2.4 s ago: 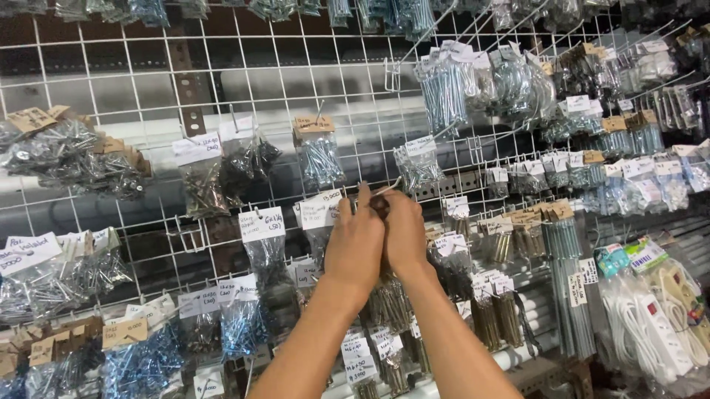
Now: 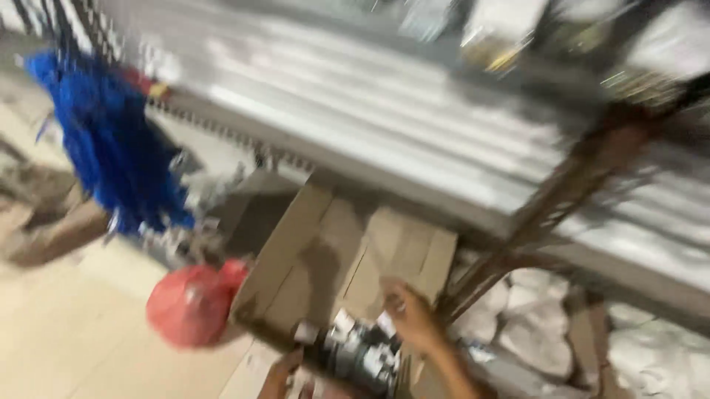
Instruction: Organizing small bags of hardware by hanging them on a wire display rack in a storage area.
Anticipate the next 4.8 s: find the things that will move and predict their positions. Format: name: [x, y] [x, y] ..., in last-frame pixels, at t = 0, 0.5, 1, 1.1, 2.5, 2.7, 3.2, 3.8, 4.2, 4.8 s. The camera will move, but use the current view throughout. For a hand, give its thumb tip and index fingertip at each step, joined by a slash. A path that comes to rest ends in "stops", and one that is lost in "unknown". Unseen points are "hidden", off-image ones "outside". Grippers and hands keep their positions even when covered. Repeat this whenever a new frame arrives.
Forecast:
brown-label bag of black screws: hidden [387, 304] [385, 305] [384, 307] [378, 316] [373, 325] outside outside outside hidden
white-label bag of black screws: hidden hidden hidden hidden [325, 329] [322, 332] outside outside outside hidden
left hand: [240, 331]/[266, 307] [296, 346]/[299, 326] [309, 359]/[306, 342] [307, 365]/[303, 340] [333, 341]/[333, 326] [321, 347]/[330, 326] outside/[316, 385] outside outside unknown
right hand: [388, 306]/[381, 286] [385, 327]/[373, 311] [394, 333]/[389, 304] [392, 331]/[388, 308] [390, 328]/[387, 328] [382, 328]/[376, 323] [413, 389]/[422, 361] outside outside unknown

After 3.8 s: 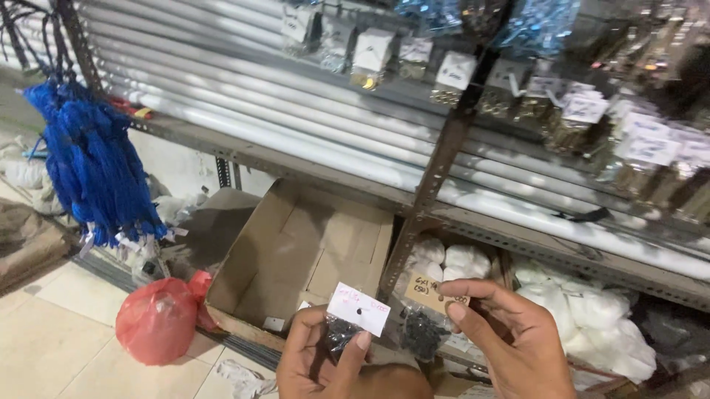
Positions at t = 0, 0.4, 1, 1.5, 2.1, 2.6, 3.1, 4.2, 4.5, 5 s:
brown-label bag of black screws: [425, 319] [505, 300] outside outside outside outside outside hidden hidden hidden
white-label bag of black screws: [352, 325] [448, 287] [631, 148] outside outside outside outside outside outside outside
left hand: [366, 331]/[344, 318] [473, 263]/[454, 251] [623, 162]/[608, 174] outside outside outside outside outside unknown
right hand: [451, 306]/[442, 291] [535, 293]/[538, 281] outside outside outside outside outside outside outside outside

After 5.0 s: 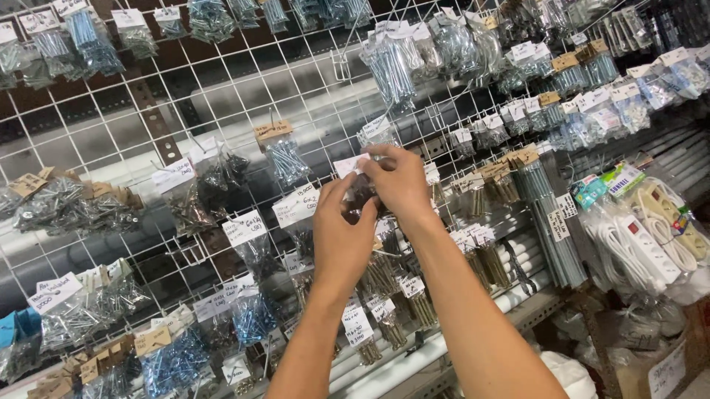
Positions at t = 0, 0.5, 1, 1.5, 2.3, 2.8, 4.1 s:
white-label bag of black screws: [355, 184] [340, 202] [334, 203] [319, 210] hidden hidden hidden
left hand: [369, 199]/[351, 176] [360, 235]/[343, 210] [339, 252]/[320, 218] outside/[200, 366] outside outside outside
right hand: [360, 164]/[364, 152] [338, 197]/[336, 184] [343, 200]/[345, 187] [253, 365]/[250, 339] outside outside outside

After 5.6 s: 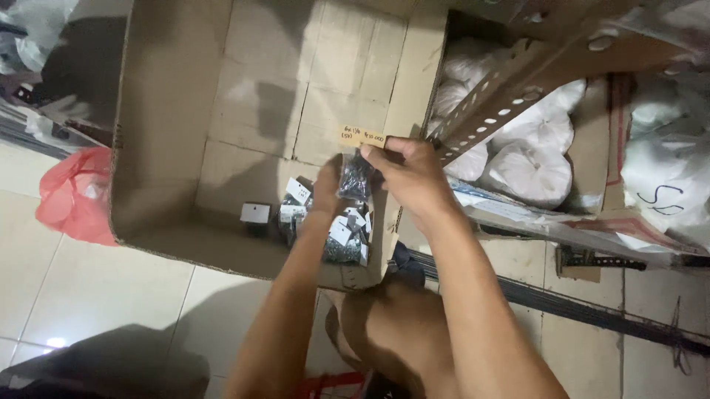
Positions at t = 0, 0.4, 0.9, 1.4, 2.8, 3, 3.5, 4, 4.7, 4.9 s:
brown-label bag of black screws: [357, 164] [351, 165] [365, 155] [349, 169] outside hidden hidden hidden hidden hidden
white-label bag of black screws: hidden hidden hidden [289, 218] hidden [442, 160] hidden hidden hidden hidden
left hand: [356, 181]/[354, 164] [370, 202]/[362, 182] [349, 191]/[352, 166] [271, 224]/[293, 200] unknown
right hand: [357, 150]/[362, 149] [349, 151]/[353, 149] [367, 137]/[367, 143] [340, 149]/[345, 165] outside unknown

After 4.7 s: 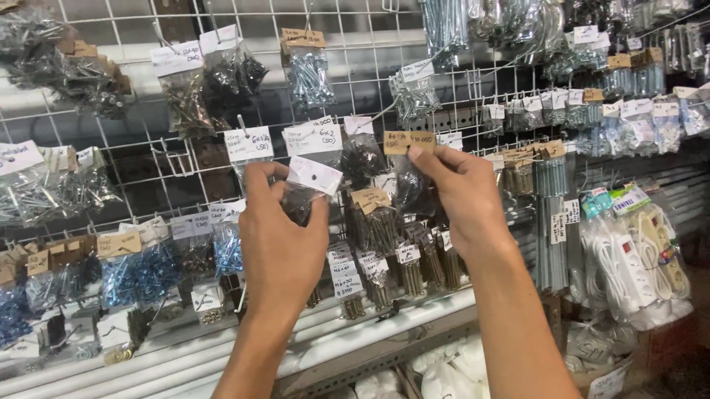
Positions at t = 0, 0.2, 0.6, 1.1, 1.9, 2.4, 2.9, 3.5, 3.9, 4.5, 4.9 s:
brown-label bag of black screws: [412, 171] [414, 164] [414, 160] [408, 136] [398, 120] [397, 118] [391, 127] [360, 148] [365, 133] hidden hidden
white-label bag of black screws: [307, 191] [305, 187] [312, 172] [318, 149] [316, 158] [318, 157] [312, 162] [322, 169] [341, 159] [390, 131] [375, 134]
left hand: [317, 197]/[291, 179] [320, 197]/[286, 169] [326, 182]/[285, 162] [331, 161]/[296, 156] [328, 165]/[300, 164] [330, 167]/[301, 165] [328, 171]/[299, 169] [336, 178]/[306, 175] [350, 166]/[319, 161] [396, 154]/[386, 121] [394, 151]/[374, 121]
right hand: [410, 153]/[404, 154] [415, 145]/[414, 142] [414, 141]/[415, 139] [405, 117]/[409, 116] [402, 99]/[400, 100] [402, 98]/[411, 91] [396, 107]/[393, 88] [364, 136]/[361, 120] [393, 135]/[384, 141] [400, 116]/[396, 121] [386, 114]/[382, 119]

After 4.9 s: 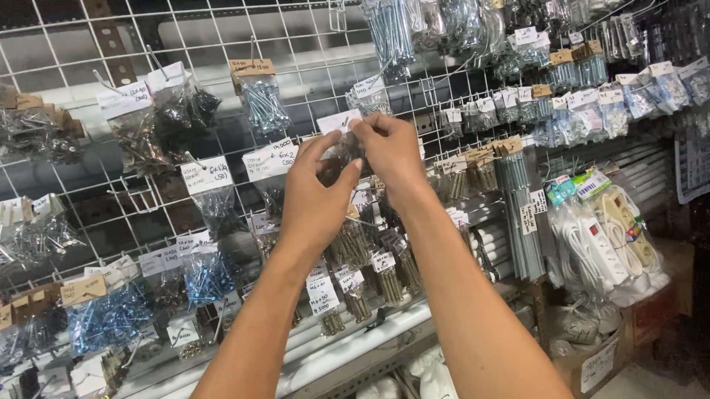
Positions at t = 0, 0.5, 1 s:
white-label bag of black screws: [341, 145] [331, 162] [332, 163]
left hand: [357, 161]/[336, 133] [346, 194]/[325, 158] [350, 209]/[333, 173]
right hand: [350, 125]/[348, 130] [339, 143]/[348, 137] [342, 159]/[351, 135]

